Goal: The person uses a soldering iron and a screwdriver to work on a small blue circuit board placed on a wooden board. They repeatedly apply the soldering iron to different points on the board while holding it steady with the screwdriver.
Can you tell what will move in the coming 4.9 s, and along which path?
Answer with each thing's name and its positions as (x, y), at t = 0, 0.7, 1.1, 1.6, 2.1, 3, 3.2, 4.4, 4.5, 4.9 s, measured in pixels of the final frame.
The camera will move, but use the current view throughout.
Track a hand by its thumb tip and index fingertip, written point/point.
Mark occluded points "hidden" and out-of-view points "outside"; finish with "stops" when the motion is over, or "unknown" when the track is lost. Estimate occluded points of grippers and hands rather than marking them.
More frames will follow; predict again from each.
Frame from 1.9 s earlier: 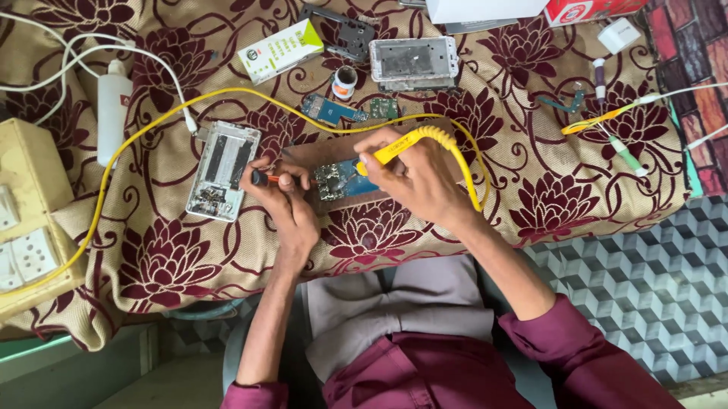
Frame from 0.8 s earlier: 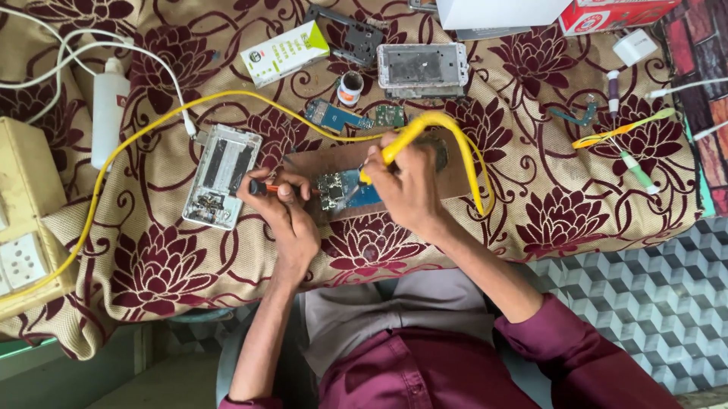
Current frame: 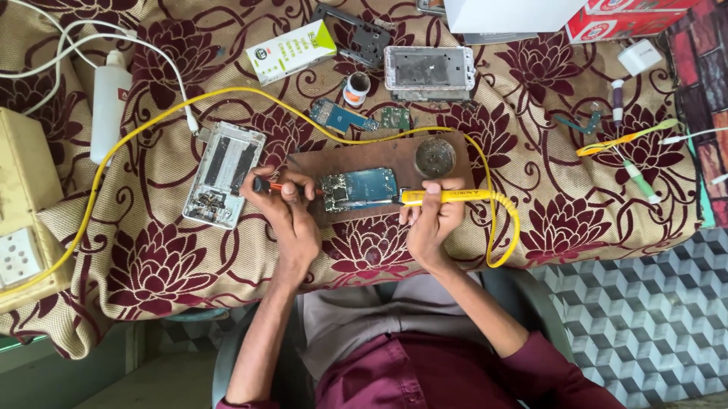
yellow soldering iron: (438, 197) (417, 158) (404, 164) (443, 167) (434, 167) (426, 155) (424, 156) (429, 167) (424, 165) (421, 173)
right hand: (434, 186)/(429, 189) (398, 153)/(406, 167) (378, 162)/(393, 177) (437, 151)/(435, 168) (421, 153)/(426, 171) (414, 142)/(419, 161) (412, 141)/(418, 160) (420, 149)/(424, 166) (413, 149)/(423, 165) (403, 154)/(428, 163)

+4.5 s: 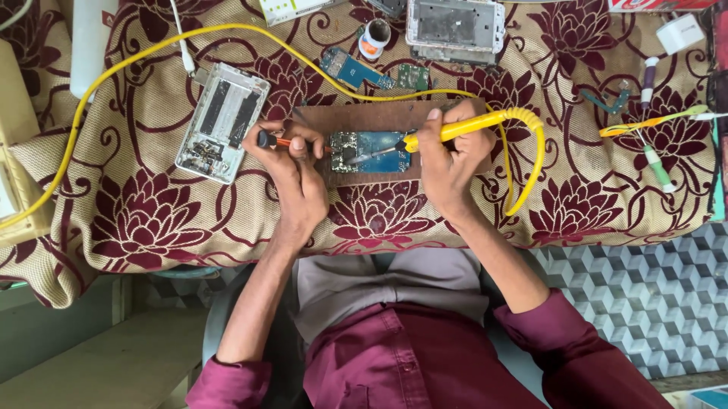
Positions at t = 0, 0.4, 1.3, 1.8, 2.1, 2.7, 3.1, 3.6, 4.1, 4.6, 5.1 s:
yellow soldering iron: (441, 133) (439, 141) (432, 127) (433, 133) (419, 127) (436, 153) (438, 140) (440, 143) (444, 131) (507, 148) (519, 180)
left hand: (291, 137)/(284, 124) (292, 137)/(285, 125) (291, 136)/(285, 125) (290, 134)/(284, 125) (289, 135)/(284, 124) (289, 137)/(284, 128) (289, 140)/(284, 127) (290, 141)/(285, 131) (294, 143)/(293, 138) (288, 143)/(280, 127) (288, 141)/(277, 126)
right hand: (431, 114)/(440, 133) (421, 118)/(447, 131) (405, 113)/(422, 138) (410, 114)/(430, 144) (386, 133)/(402, 142) (422, 133)/(422, 156) (427, 123)/(425, 149) (428, 126)/(427, 153) (428, 119)/(425, 144) (508, 132)/(489, 144) (520, 175)/(518, 170)

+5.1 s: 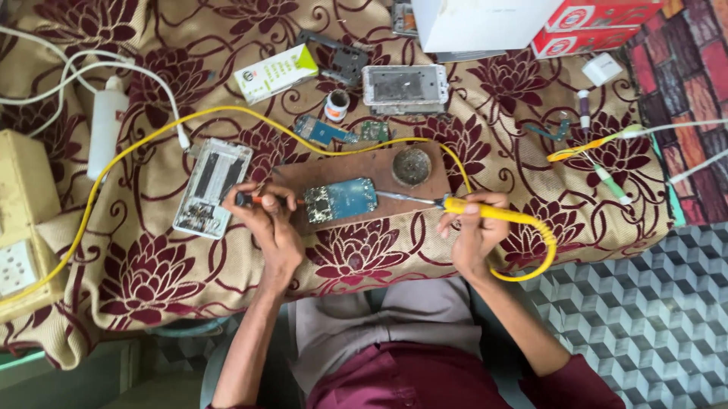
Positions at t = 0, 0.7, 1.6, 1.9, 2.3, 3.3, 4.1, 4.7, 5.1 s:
yellow soldering iron: (472, 208) (470, 212) (456, 217) (460, 222) (466, 226) (466, 227) (462, 226) stops
right hand: (471, 203)/(471, 200) (471, 207)/(472, 203) (450, 216)/(460, 210) (453, 221)/(464, 217) (466, 223)/(474, 216) (468, 224)/(476, 219) (460, 225)/(471, 220) stops

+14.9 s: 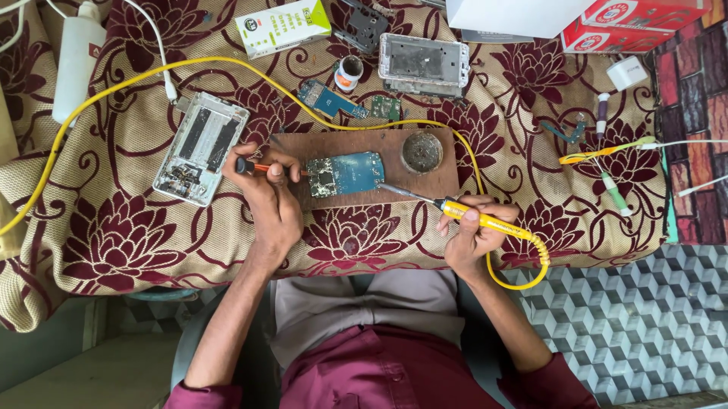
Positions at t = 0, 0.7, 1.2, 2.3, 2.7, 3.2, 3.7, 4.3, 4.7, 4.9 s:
yellow soldering iron: (469, 215) (473, 211) (470, 210) (468, 205) (474, 207) (475, 206) (474, 204) (485, 190) (475, 202) (471, 209)
right hand: (467, 215)/(477, 209) (476, 204)/(486, 203) (472, 212)/(482, 202) (466, 208)/(478, 199) (475, 208)/(483, 199) (474, 205)/(484, 199) (476, 199)/(483, 198) (490, 185)/(485, 187) (475, 195)/(479, 196) (471, 202)/(479, 204)

